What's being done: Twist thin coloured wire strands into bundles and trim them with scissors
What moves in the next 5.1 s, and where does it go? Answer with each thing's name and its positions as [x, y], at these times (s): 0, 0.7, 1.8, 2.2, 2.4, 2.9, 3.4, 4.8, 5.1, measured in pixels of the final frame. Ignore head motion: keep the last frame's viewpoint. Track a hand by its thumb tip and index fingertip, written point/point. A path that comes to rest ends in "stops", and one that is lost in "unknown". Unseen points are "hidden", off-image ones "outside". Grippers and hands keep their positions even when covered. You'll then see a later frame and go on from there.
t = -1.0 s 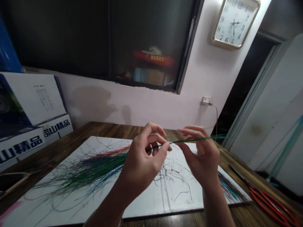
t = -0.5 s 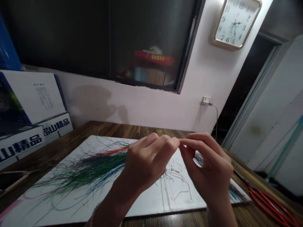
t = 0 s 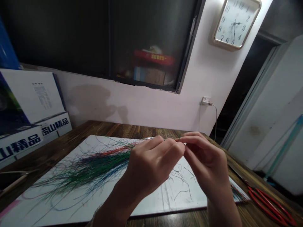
left hand: [175, 149]/[180, 154] [172, 149]/[173, 164] [173, 147]/[171, 155] [174, 145]/[168, 149] [172, 142]/[164, 143] [176, 141]/[176, 147] [178, 140]/[177, 148] [179, 146]/[178, 152] [179, 142]/[177, 147]
right hand: [181, 146]/[178, 144] [184, 154]/[186, 151] [180, 149]/[181, 149] [180, 146]/[181, 145] [178, 147]/[175, 140] [180, 145]/[178, 145] [180, 144]/[179, 145] [184, 148]/[186, 153] [181, 144]/[180, 146]

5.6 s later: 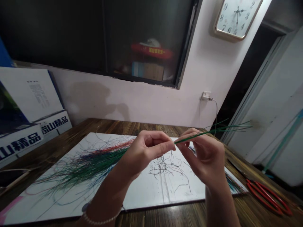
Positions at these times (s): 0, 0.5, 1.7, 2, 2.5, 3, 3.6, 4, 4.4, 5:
bundle of green wire strands: [179, 141] [180, 152] [179, 142] [179, 138] [181, 141] [182, 143] [184, 142] [185, 145] [183, 154] [168, 131]
left hand: [177, 145]/[175, 152] [178, 156]/[175, 163] [172, 146]/[176, 143] [169, 147]/[174, 140] [172, 147]/[176, 143] [172, 148]/[177, 147] [177, 146]/[178, 154] [180, 146]/[170, 155] [178, 157]/[171, 162] [166, 138]/[166, 145]
right hand: [178, 146]/[177, 148] [179, 153]/[175, 152] [183, 150]/[179, 147] [181, 153]/[180, 150] [182, 145]/[182, 152] [182, 146]/[186, 155] [184, 144]/[184, 149] [184, 148]/[186, 153] [185, 152]/[179, 155] [180, 140]/[178, 137]

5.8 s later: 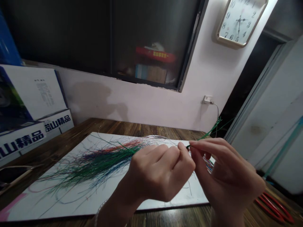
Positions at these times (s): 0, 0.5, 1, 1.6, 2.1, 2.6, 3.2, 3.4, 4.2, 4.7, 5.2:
bundle of green wire strands: [188, 146] [194, 149] [203, 154] [193, 150] [194, 150] [192, 149] [192, 150] [190, 153] [181, 136] [193, 150] [194, 153]
left hand: [183, 155]/[186, 150] [188, 163]/[189, 151] [197, 158]/[200, 174] [185, 156]/[189, 151] [183, 155]/[187, 152] [182, 155]/[186, 154] [188, 151]/[179, 168] [188, 155]/[179, 168] [175, 141]/[176, 146] [181, 157]/[187, 152] [181, 158]/[190, 156]
right hand: [193, 152]/[194, 145] [195, 155]/[200, 150] [191, 164]/[208, 160] [202, 152]/[194, 148] [199, 150]/[196, 152] [192, 151]/[191, 150] [189, 152]/[191, 150] [187, 154]/[189, 155] [189, 142]/[185, 141] [194, 152]/[193, 153] [197, 154]/[198, 153]

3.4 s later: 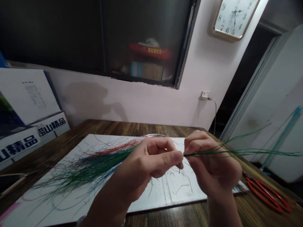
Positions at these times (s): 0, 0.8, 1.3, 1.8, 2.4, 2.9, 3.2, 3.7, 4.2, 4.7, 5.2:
bundle of green wire strands: [188, 154] [178, 136] [191, 151] [193, 154] [195, 153] [188, 143] [187, 141] [190, 141] [187, 141] [190, 146] [188, 148]
left hand: [186, 156]/[177, 171] [172, 141]/[174, 147] [179, 159]/[185, 153] [179, 159]/[189, 157] [191, 153]/[183, 172] [181, 149]/[187, 153] [177, 145]/[181, 150] [180, 149]/[187, 143] [179, 147]/[185, 147] [183, 151]/[186, 157] [184, 155]/[191, 161]
right hand: [185, 155]/[187, 156] [187, 141]/[183, 141] [193, 152]/[192, 153] [195, 155]/[197, 154] [197, 153]/[194, 157] [189, 142]/[189, 146] [188, 142]/[188, 142] [193, 140]/[193, 144] [188, 142]/[189, 143] [188, 145]/[189, 146] [188, 146]/[189, 148]

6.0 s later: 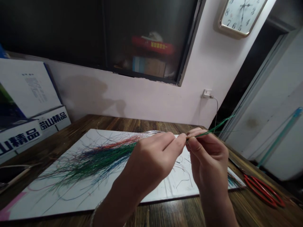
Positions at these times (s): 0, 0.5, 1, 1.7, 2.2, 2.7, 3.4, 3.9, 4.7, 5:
bundle of green wire strands: [189, 138] [195, 145] [195, 150] [194, 145] [189, 148] [188, 140] [193, 139] [192, 140] [190, 140] [182, 140]
left hand: [183, 145]/[184, 142] [185, 148]/[191, 148] [181, 150]/[193, 145] [191, 140]/[198, 169] [188, 138]/[191, 168] [192, 145]/[191, 131] [185, 142]/[196, 143] [189, 141]/[191, 154] [178, 141]/[186, 143] [180, 139]/[181, 149]
right hand: [190, 138]/[191, 139] [196, 145]/[198, 145] [200, 149]/[201, 152] [196, 143]/[196, 146] [190, 145]/[190, 148] [194, 137]/[195, 138] [195, 138]/[195, 139] [192, 139]/[192, 142] [192, 138]/[191, 139] [185, 138]/[184, 141]

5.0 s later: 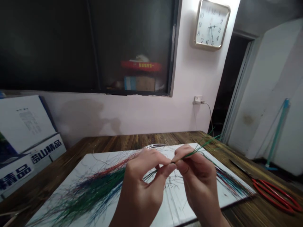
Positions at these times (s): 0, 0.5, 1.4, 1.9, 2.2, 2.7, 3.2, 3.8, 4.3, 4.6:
bundle of green wire strands: [173, 162] [169, 157] [187, 154] [180, 156] [180, 160] [179, 156] [185, 164] [184, 168] [187, 165] [184, 166]
left hand: [172, 161]/[173, 173] [169, 152]/[165, 173] [178, 160]/[184, 154] [178, 161]/[182, 163] [179, 163]/[183, 173] [172, 160]/[178, 155] [175, 166]/[185, 167] [186, 169]/[188, 185] [180, 170]/[186, 175] [175, 173]/[183, 176]
right hand: [177, 159]/[175, 164] [172, 154]/[170, 159] [189, 151]/[189, 150] [183, 153]/[184, 155] [182, 159]/[184, 164] [182, 153]/[183, 155] [188, 162]/[188, 165] [186, 164]/[186, 171] [190, 161]/[189, 164] [190, 163]/[196, 163]

